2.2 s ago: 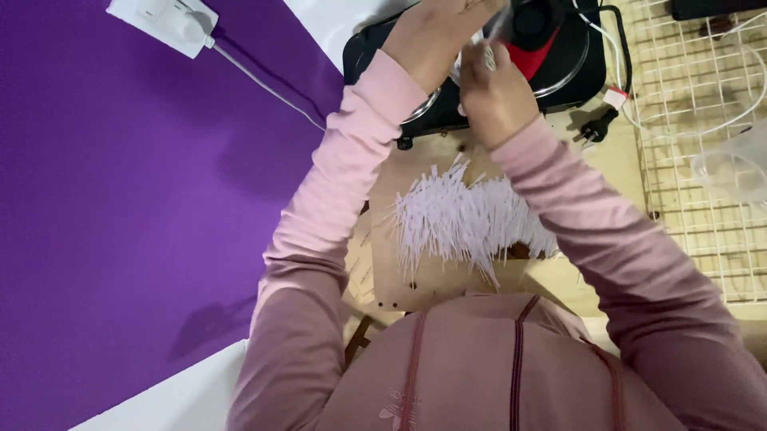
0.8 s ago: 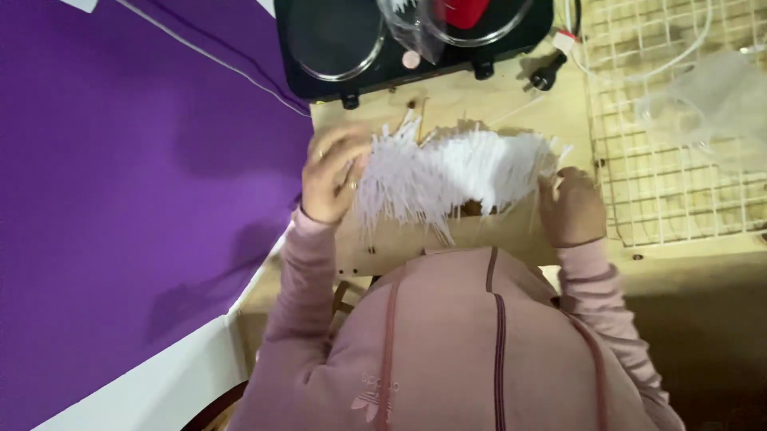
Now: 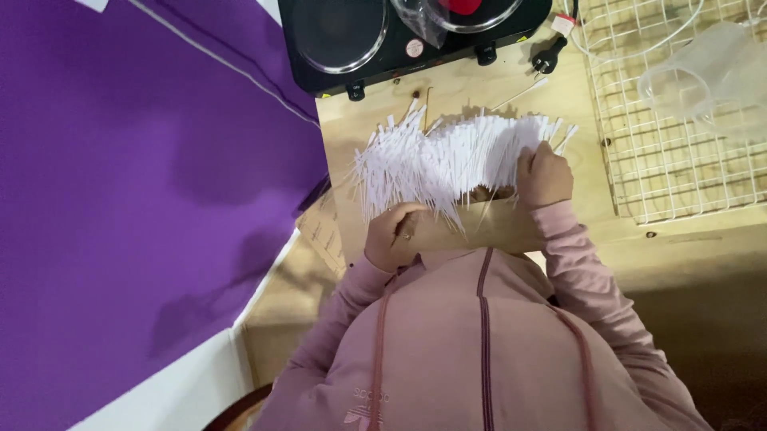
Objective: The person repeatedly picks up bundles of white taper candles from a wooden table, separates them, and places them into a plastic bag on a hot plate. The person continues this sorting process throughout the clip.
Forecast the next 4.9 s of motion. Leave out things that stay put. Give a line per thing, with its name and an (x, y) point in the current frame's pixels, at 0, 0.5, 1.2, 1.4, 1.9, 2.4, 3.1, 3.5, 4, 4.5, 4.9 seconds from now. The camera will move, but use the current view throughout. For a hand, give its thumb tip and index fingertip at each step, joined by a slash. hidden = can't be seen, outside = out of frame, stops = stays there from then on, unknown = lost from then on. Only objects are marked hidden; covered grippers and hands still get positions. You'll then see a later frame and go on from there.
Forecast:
bundle of thin white candles: (542, 141) (573, 153) (589, 172) (597, 182) (624, 205) (675, 219) (664, 207) (668, 215) (683, 215) (577, 233) (547, 243)
clear plastic measuring jug: (693, 72) (693, 72) (693, 72) (693, 72) (693, 72) (658, 44) (678, 37) (676, 58) stops
left hand: (417, 214)/(428, 209) (454, 195)/(463, 193) (574, 142)/(584, 119) (588, 145)/(602, 137) (654, 119)/(649, 103) (628, 83)/(624, 82) (647, 100)/(636, 108) (616, 119)/(600, 126) (624, 243)/(619, 231) (611, 199)/(653, 193) (592, 241)/(615, 232)
right hand: (523, 152)/(533, 162) (567, 148)/(555, 157) (579, 177)/(575, 184) (589, 183)/(581, 189) (617, 197)/(603, 210) (660, 215)/(658, 236) (651, 203)/(641, 213) (658, 208)/(646, 218) (674, 196)/(655, 209) (540, 234)/(538, 236) (511, 243)/(523, 245)

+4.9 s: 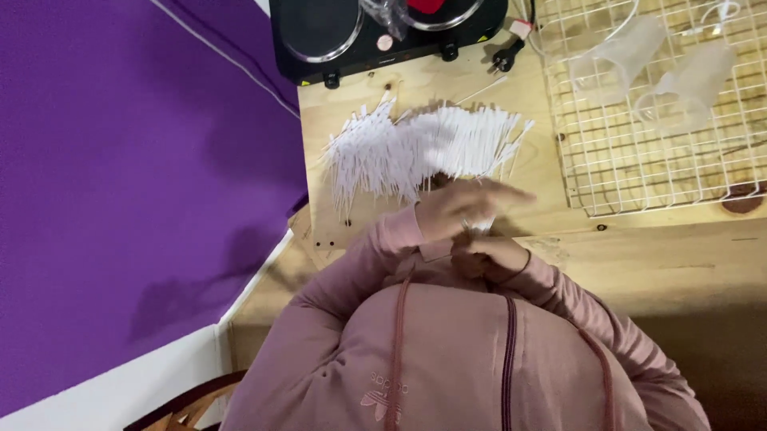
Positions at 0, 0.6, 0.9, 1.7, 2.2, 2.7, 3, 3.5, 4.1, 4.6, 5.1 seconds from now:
bundle of thin white candles: (479, 227) (462, 238) (436, 225) (358, 187) outside outside outside outside outside hidden hidden
left hand: (494, 212)/(523, 209) (484, 260)/(487, 225) (478, 248)/(480, 239) (357, 181)/(361, 184) (312, 215)/(318, 224) (324, 207)/(326, 220) (328, 211)/(327, 221) (335, 216)/(330, 227) (329, 194)/(334, 198) (345, 157)/(338, 141) (361, 145)/(355, 135)
right hand: (459, 234)/(471, 237) (455, 247)/(465, 251) (447, 246)/(456, 249) (394, 188)/(389, 178) outside outside outside outside (404, 67)/(373, 50) (472, 190)/(476, 174) (499, 224)/(496, 204)

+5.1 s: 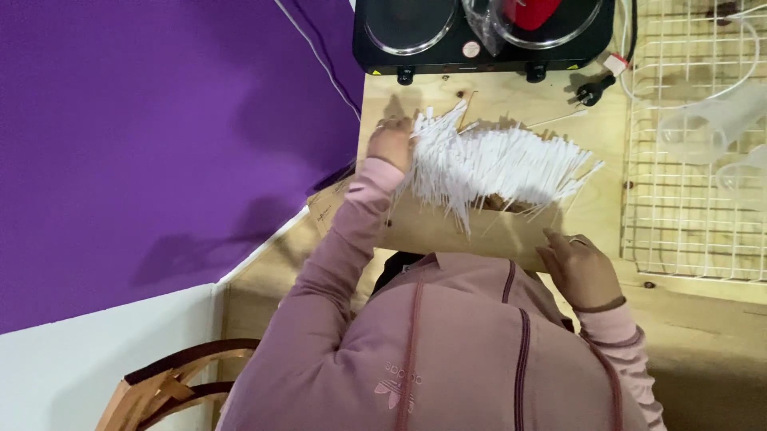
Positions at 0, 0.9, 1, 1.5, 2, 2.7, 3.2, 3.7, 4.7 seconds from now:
bundle of thin white candles: hidden (446, 74) (444, 68) (506, 171) (512, 206) (518, 217) (520, 217) (527, 216) (515, 235)
left hand: (415, 141)/(410, 130) (444, 89)/(440, 73) (443, 77)/(442, 69) (503, 126)/(501, 161) (529, 145)/(543, 146) (541, 160)/(546, 138) (509, 174)/(521, 161) (398, 145)/(395, 143) (394, 142)/(377, 121)
right hand: (545, 254)/(547, 233) (571, 264)/(568, 240) (569, 257)/(566, 233) (496, 206)/(499, 207) (505, 214)/(499, 222) (515, 205)/(509, 237) (525, 210)/(538, 240) (504, 219)/(523, 245) (522, 199)/(515, 221)

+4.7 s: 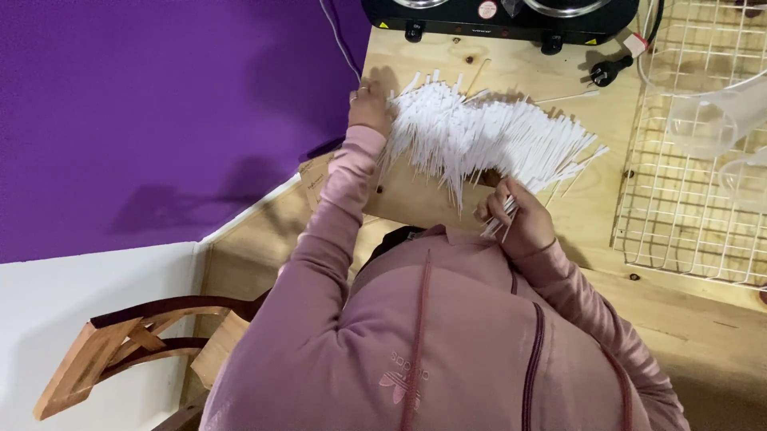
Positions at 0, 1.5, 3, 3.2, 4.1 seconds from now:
bundle of thin white candles: (503, 213) (514, 198) (519, 190) (521, 191) (516, 201)
left hand: (393, 109)/(377, 84) (505, 175)/(494, 173) (403, 129)/(393, 125) (396, 124)/(392, 122) (443, 141)/(438, 143)
right hand: (516, 177)/(506, 199) (530, 170)/(513, 190) (497, 187)/(513, 211) (498, 186)/(513, 209) (511, 173)/(498, 189)

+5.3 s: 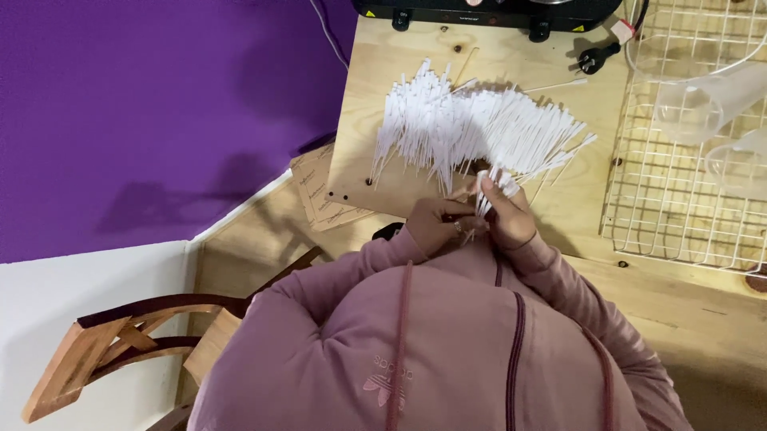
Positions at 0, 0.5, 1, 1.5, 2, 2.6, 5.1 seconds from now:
bundle of thin white candles: (487, 198) (485, 182) (488, 190) (497, 186) (479, 198) hidden hidden
left hand: (486, 221)/(484, 208) (458, 176)/(482, 135) (507, 150)/(532, 182) (512, 158)/(543, 169) (502, 200)/(523, 198) (492, 202)/(471, 201) (357, 160)/(367, 161)
right hand: (480, 171)/(467, 187) (476, 176)/(464, 195) (467, 194)/(459, 193) (462, 199)/(467, 209) (456, 200)/(453, 204) (457, 181)/(448, 177) outside

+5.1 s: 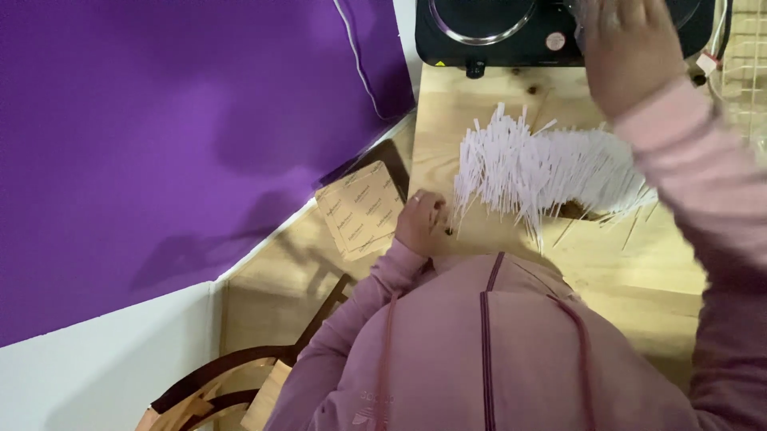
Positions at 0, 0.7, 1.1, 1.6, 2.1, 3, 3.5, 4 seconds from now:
bundle of thin white candles: hidden hidden hidden (592, 140) (598, 135) (636, 223) (651, 252) (637, 272)
left hand: (436, 212)/(444, 211) (563, 189)/(544, 177) (587, 176)/(579, 165) (588, 155)/(583, 158) (582, 148)/(581, 151) (628, 224)/(633, 219) (598, 223)/(568, 236) (648, 263)/(614, 272)
right hand: (601, 35)/outside (631, 271)/(637, 271) (665, 281)/(671, 274) (669, 287)/(673, 277) (649, 276)/(658, 270) (652, 186)/(626, 211) (655, 217)/(620, 227) (598, 261)/(595, 243)

